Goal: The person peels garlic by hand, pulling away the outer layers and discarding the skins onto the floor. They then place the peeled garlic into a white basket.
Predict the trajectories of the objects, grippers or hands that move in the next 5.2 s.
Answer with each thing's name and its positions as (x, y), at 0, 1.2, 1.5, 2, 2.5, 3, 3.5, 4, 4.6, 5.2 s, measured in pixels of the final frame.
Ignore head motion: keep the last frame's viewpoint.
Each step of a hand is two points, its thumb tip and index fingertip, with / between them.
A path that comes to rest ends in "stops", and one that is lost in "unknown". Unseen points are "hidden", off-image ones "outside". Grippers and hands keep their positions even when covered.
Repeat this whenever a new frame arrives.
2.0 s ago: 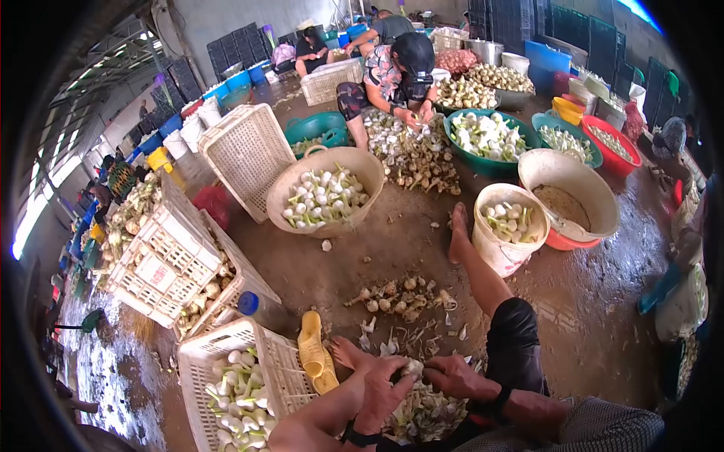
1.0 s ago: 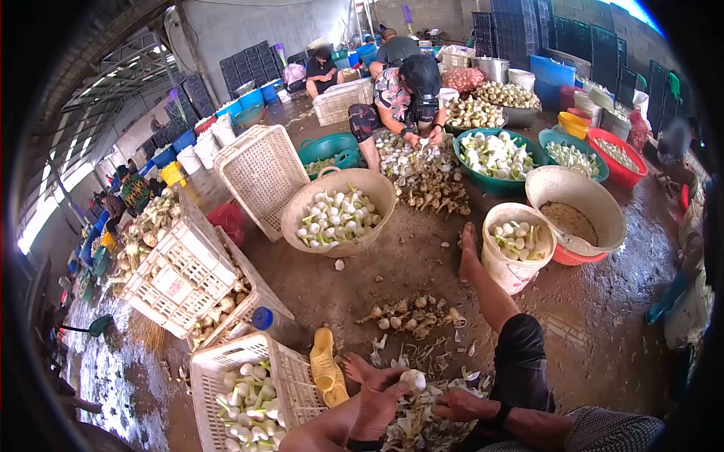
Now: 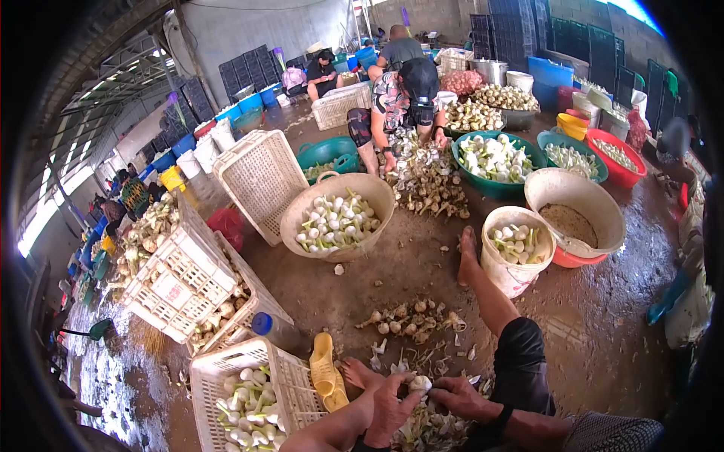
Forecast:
garlic bulb with green stem: (420, 384) (399, 385) (406, 388) (409, 390) (414, 384) (418, 370) (422, 371) (445, 382) (439, 382) (436, 384)
left hand: (420, 390)/(411, 378) (380, 384)/(394, 369) (389, 385)/(402, 374) (390, 385)/(408, 375) (404, 388)/(417, 375) (425, 396)/(421, 401) (426, 395)/(422, 396) (437, 410)/(434, 410) (439, 413)/(436, 412) (427, 401)/(434, 398)
right hand: (430, 391)/(429, 397) (447, 372)/(440, 379) (432, 392)/(429, 389) (438, 389)/(436, 402) (439, 383)/(431, 395) (431, 392)/(428, 390) (432, 395)/(437, 392) (450, 367)/(448, 370) (448, 373)/(437, 377) (442, 381)/(433, 379)

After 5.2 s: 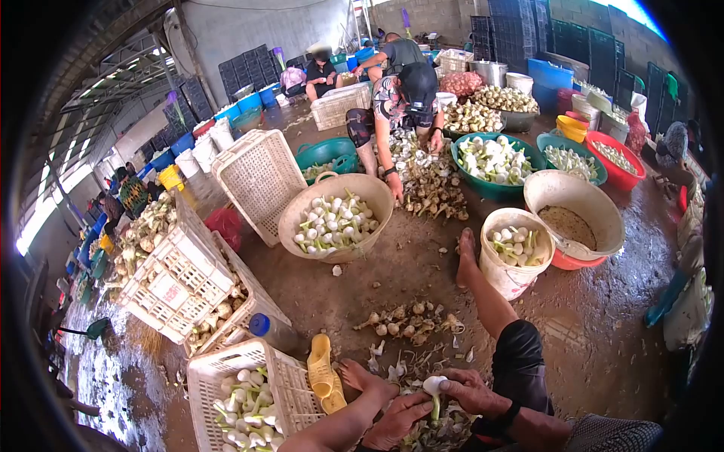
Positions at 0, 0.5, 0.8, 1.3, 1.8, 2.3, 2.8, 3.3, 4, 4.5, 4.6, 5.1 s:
garlic bulb with green stem: (434, 386) (439, 390) (447, 382) (456, 359) hidden hidden hidden hidden hidden hidden hidden hidden
garlic bulb with green stem: hidden hidden hidden hidden hidden hidden (428, 330) (413, 381) (421, 386) (420, 386) (420, 387) (402, 388)
left hand: (426, 404)/(433, 401) (436, 411)/(434, 408) (426, 409)/(431, 409) (433, 421)/(432, 415) (438, 420)/(435, 410) (435, 417)/(435, 402) (426, 401)/(423, 391) (418, 394)/(414, 374) (424, 396)/(415, 380) (423, 394)/(415, 382) (421, 393)/(418, 381) (388, 388)/(399, 374)
right hand: (441, 384)/(431, 382) (445, 380)/(441, 394) (444, 383)/(438, 385) (462, 351)/(446, 360) (485, 303)/(475, 317) (421, 364)/(430, 361) (426, 333)/(424, 324) (423, 376)/(420, 395) (433, 389)/(437, 393) (436, 388)/(432, 389) (437, 387)/(432, 390) (438, 394)/(439, 396)

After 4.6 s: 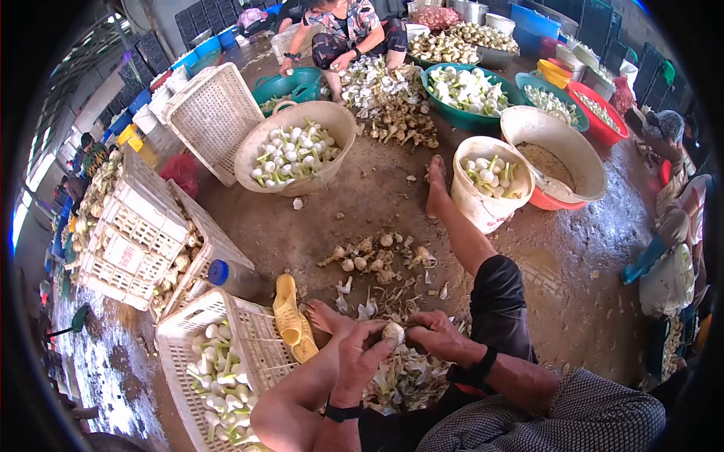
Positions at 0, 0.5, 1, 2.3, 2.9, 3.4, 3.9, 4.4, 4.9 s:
garlic bulb with green stem: (393, 333) (372, 335) (374, 333) (399, 334) (399, 348) (366, 347) (371, 346) (391, 323) hidden
left hand: (394, 341)/(389, 326) (354, 338)/(366, 320) (356, 332)/(367, 317) (384, 337)/(393, 323) (404, 361)/(408, 333) (373, 361)/(382, 328) (378, 343)/(380, 328) (368, 330)/(372, 318) (409, 352)/(402, 339)
right hand: (411, 333)/(406, 336) (413, 340)/(414, 342) (409, 349)/(410, 352) (416, 338)/(415, 335) (420, 344)/(415, 351) (437, 301)/(422, 311) (388, 376)/(384, 368) (394, 353)/(390, 352) (460, 207)/(455, 211)

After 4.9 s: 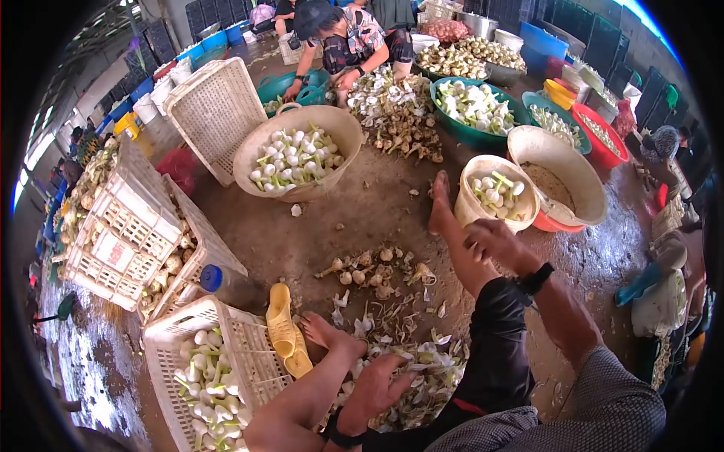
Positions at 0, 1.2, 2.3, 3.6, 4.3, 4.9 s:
garlic bulb with green stem: (422, 272) (357, 341) (388, 355) (396, 357) (370, 355) (380, 362)
left hand: (415, 376)/(407, 361) (370, 351)/(361, 336) (399, 365)/(382, 343) (405, 367)/(391, 347) (369, 372)/(370, 338) (370, 374)/(379, 342)
right hand: (472, 230)/(466, 233) (378, 351)/(369, 332) (405, 355)/(403, 354) (410, 357)/(408, 357) (406, 369)/(406, 370) (414, 369)/(409, 380)

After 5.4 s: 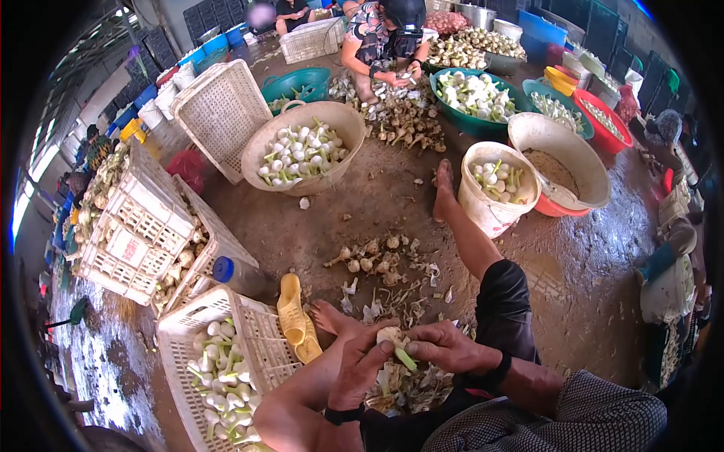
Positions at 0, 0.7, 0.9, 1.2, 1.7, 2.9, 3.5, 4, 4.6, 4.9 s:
garlic bulb with green stem: (390, 338) (393, 337) (395, 339) (399, 335) (395, 338) (517, 185) hidden hidden hidden hidden
garlic bulb with green stem: hidden hidden hidden hidden hidden hidden hidden (369, 243) (378, 304) (381, 310)
left hand: (392, 344)/(395, 323) (398, 351)/(394, 320) (400, 350)/(395, 320) (403, 348)/(398, 322) (386, 348)/(394, 321) (410, 351)/(403, 333) (413, 355)/(408, 336) (335, 295)/(329, 293) (398, 343)/(382, 319) (395, 350)/(386, 319)
right hand: (409, 347)/(409, 357) (427, 317)/(423, 337) (415, 342)/(416, 358) (417, 329)/(414, 343) (436, 298)/(430, 308) (524, 189)/(508, 195) (410, 286)/(403, 286) (373, 243)/(373, 237) (381, 303)/(386, 305) (390, 327)/(387, 334)

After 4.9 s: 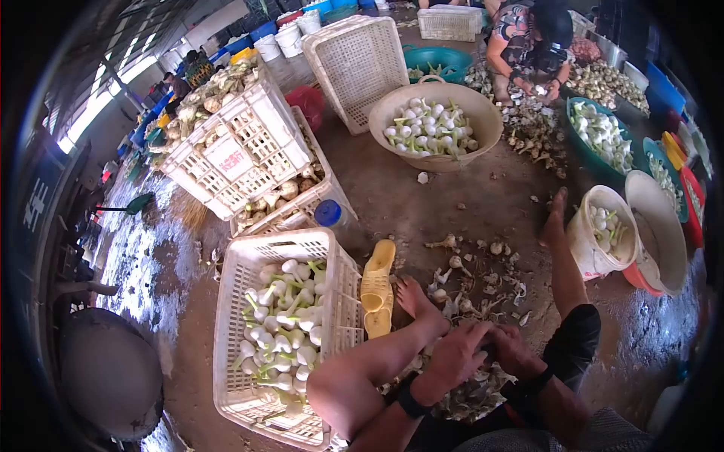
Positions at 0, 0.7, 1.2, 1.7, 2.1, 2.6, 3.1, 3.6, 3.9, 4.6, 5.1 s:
garlic bulb with green stem: (475, 310) (497, 338) (498, 336) (495, 334) (492, 332) (497, 335) (471, 330) (483, 332) (483, 332) (488, 335) (497, 346)
left hand: (483, 355)/(489, 323) (498, 350)/(498, 326) (498, 347)/(497, 323) (500, 345)/(495, 326) (494, 339)/(493, 319) (499, 346)/(495, 324) (473, 330)/(487, 312) (471, 327)/(487, 311) (470, 325)/(487, 311) (492, 337)/(495, 325) (496, 356)/(506, 330)
right hand: (488, 331)/(479, 337) (516, 343)/(508, 344) (509, 346)/(505, 345) (508, 341)/(504, 337) (508, 342)/(500, 344) (509, 343)/(504, 338) (484, 370)/(486, 366) (499, 356)/(494, 350) (507, 353)/(496, 360) (508, 345)/(504, 344) (495, 356)/(497, 353)

